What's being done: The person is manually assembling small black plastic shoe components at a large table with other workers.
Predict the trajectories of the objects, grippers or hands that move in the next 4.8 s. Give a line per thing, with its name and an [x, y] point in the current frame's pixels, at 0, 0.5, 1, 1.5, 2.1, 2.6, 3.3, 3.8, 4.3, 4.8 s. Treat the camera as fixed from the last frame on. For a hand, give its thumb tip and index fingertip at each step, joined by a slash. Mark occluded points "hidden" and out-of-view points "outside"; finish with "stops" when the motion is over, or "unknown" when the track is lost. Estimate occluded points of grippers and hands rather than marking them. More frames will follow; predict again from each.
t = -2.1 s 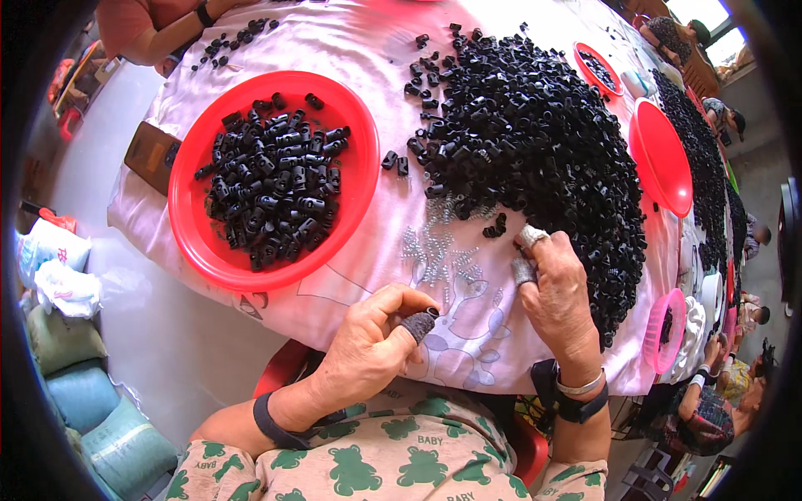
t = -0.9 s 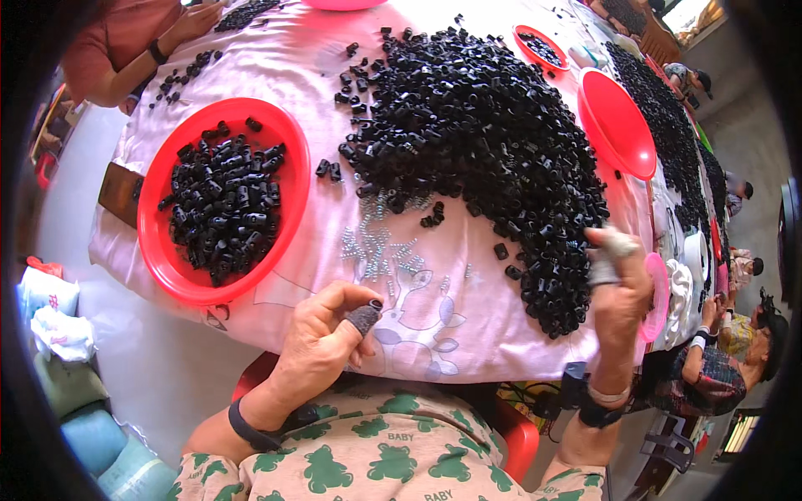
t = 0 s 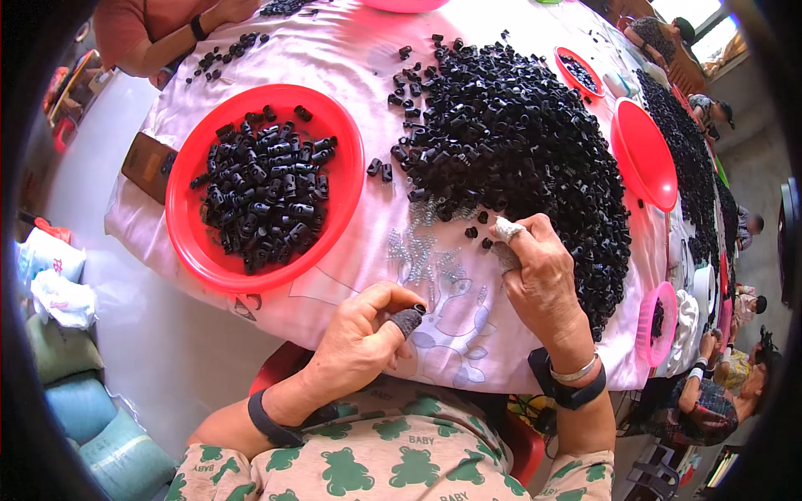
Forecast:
black plastic barrel: [419, 308] [424, 312] [459, 356] [451, 349] [432, 321] [436, 324] [453, 351] [452, 358] [452, 344] [456, 353]
black plastic plunger: hidden hidden [476, 351] [500, 338] hidden hidden [528, 318] stops
left hand: [414, 320]/[421, 309] [421, 319]/[427, 310] [448, 364]/[459, 350] [444, 356]/[456, 346] [424, 327]/[432, 318] [427, 333]/[439, 326] [445, 359]/[457, 346] [425, 364]/[457, 348] [442, 349]/[458, 343] [448, 356]/[461, 354]
right hand: [515, 261]/[502, 231] [500, 275]/[502, 253] [471, 372]/[480, 340] [494, 352]/[505, 328] [517, 321]/[517, 290] [494, 305]/[494, 288] [461, 373]/[473, 356] [466, 367]/[472, 347] [475, 365]/[465, 340] [473, 366]/[468, 342]

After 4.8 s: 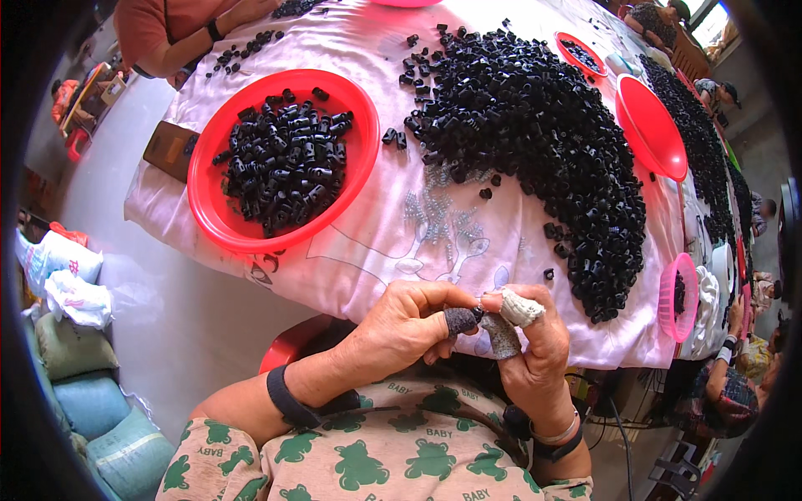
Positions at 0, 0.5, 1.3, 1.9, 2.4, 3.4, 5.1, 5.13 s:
black plastic plunger: [549, 273] [549, 273] [549, 273] [525, 287] [502, 299] [477, 303] [482, 310] [483, 309]
right hand: [495, 328]/[489, 296] [496, 327]/[487, 300] [588, 281]/[592, 259] [555, 289]/[554, 273] [507, 312]/[508, 288] [470, 339]/[482, 296] [475, 331]/[489, 303] [475, 331]/[489, 303]

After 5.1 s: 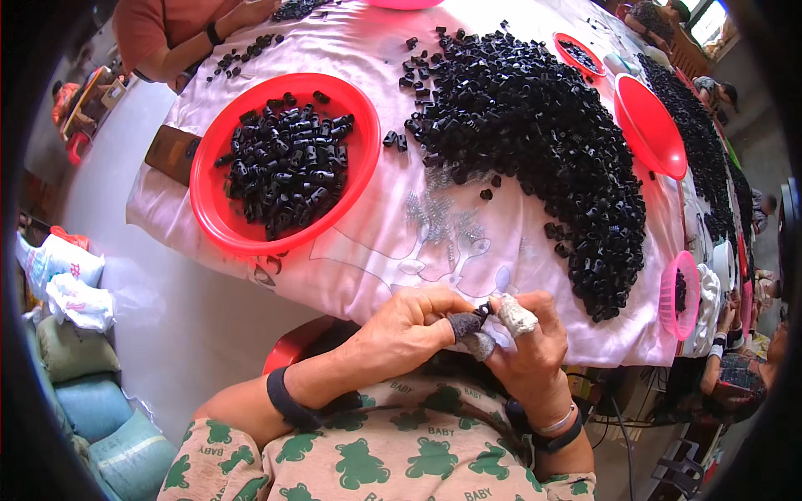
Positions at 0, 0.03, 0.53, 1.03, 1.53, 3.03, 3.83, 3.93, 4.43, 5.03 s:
black plastic barrel: [480, 316] [480, 315] [480, 332] [480, 324] [482, 324] [486, 334] [484, 326] [481, 322] [484, 321] [480, 329]
left hand: [465, 322]/[484, 312] [462, 326]/[482, 315] [472, 340]/[483, 329] [468, 331]/[481, 326] [469, 334]/[482, 327] [474, 322]/[485, 324] [464, 331]/[482, 321] [465, 328]/[481, 320] [473, 332]/[483, 324] [471, 337]/[485, 330]
right hand: [477, 329]/[491, 301] [478, 329]/[491, 301] [472, 343]/[487, 323] [477, 336]/[487, 309] [478, 336]/[491, 315] [460, 344]/[484, 313] [468, 338]/[485, 306] [469, 338]/[485, 307] [474, 335]/[492, 316] [469, 342]/[485, 324]

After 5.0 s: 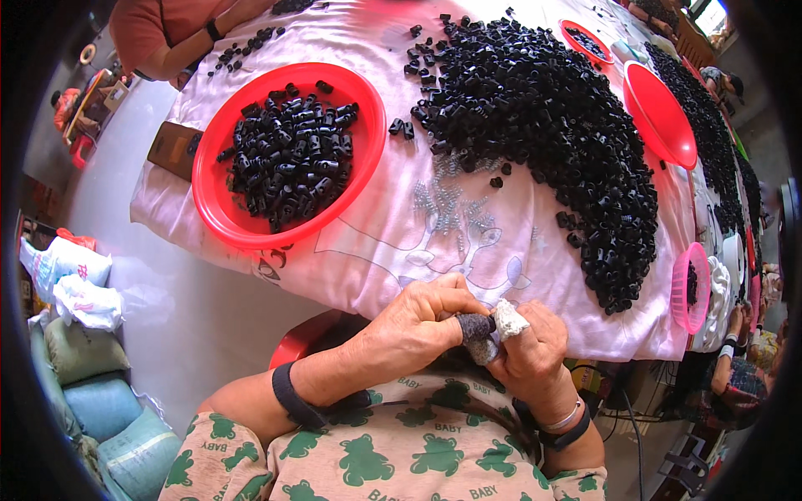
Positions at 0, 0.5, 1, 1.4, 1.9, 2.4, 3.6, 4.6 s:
black plastic barrel: [490, 323] [497, 323] [497, 317] [304, 138] hidden hidden hidden hidden
black plastic plunger: [503, 314] [504, 318] [501, 314] [304, 131] hidden hidden hidden hidden
left hand: [480, 332]/[495, 324] [479, 306]/[495, 314] [477, 327]/[494, 319] [297, 164]/[325, 169] [427, 250]/[445, 254] [448, 262]/[457, 273] [470, 280]/[474, 270] [456, 284]/[466, 279]
right hand: [479, 337]/[495, 319] [485, 327]/[505, 317] [481, 332]/[503, 314] [506, 305]/[520, 290] [510, 297]/[518, 283] [502, 221]/[492, 194] [492, 294]/[487, 263] [495, 312]/[498, 274]

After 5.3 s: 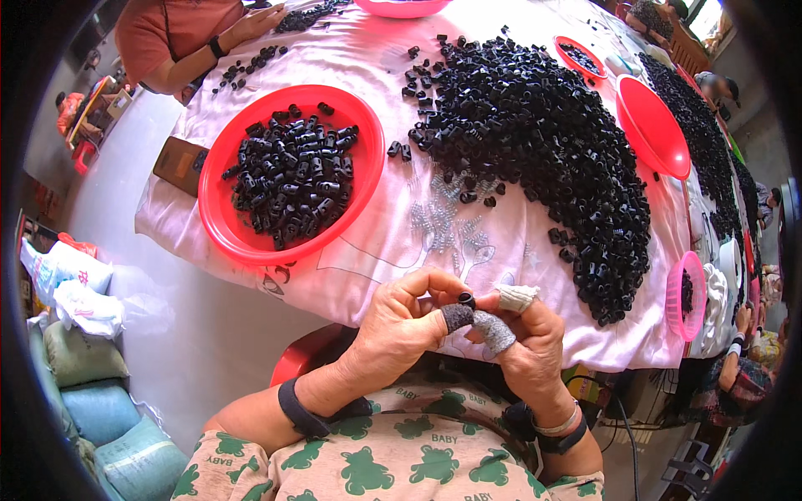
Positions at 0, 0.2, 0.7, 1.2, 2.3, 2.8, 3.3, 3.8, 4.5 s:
black plastic barrel: [466, 301] [453, 293] [449, 285] [451, 287] [472, 312] [473, 318] [469, 311] [460, 294] [464, 297]
left hand: [467, 308]/[469, 293] [458, 303]/[456, 290] [443, 292]/[449, 286] [441, 299]/[450, 290] [467, 320]/[477, 308] [458, 324]/[470, 310] [467, 312]/[474, 306] [459, 302]/[462, 296] [463, 302]/[466, 299]
right hand: [474, 327]/[479, 301] [486, 318]/[486, 298] [554, 272]/[550, 242] [572, 291]/[556, 259] [506, 322]/[503, 297] [500, 338]/[489, 310] [492, 329]/[477, 296] [505, 305]/[496, 281] [512, 217]/[490, 195]

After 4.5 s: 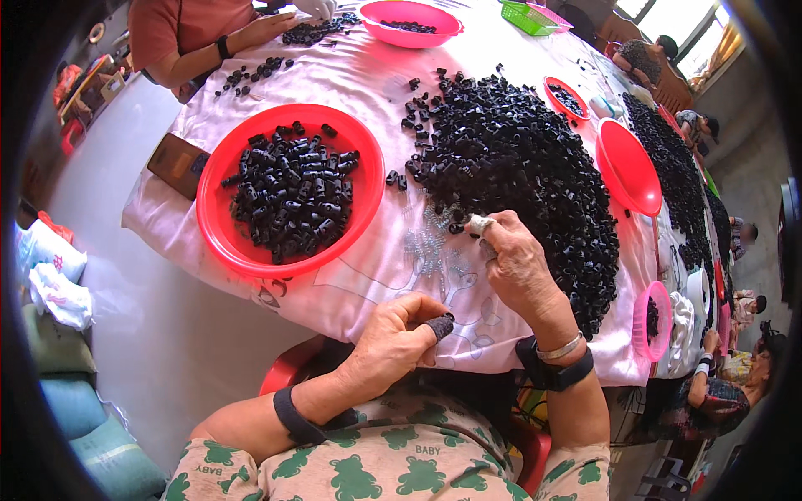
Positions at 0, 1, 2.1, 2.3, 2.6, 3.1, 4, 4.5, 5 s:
black plastic barrel: [449, 317] [449, 316] [450, 319] [449, 318] [451, 321] [461, 337] [464, 339] stops
black plastic plunger: hidden [509, 283] [499, 308] [501, 309] [503, 309] [475, 333] stops
left hand: [449, 322]/[450, 319] [447, 319]/[451, 318] [449, 323]/[450, 321] [450, 322]/[450, 320] [450, 326]/[452, 323] [456, 341]/[464, 338] stops
right hand: [494, 247]/[475, 226] [501, 289]/[502, 270] [511, 325]/[511, 300] [508, 323]/[511, 297] [506, 320]/[508, 300] [485, 348]/[484, 321] [477, 351]/[481, 326] [471, 352]/[474, 328] [452, 359]/[475, 325]

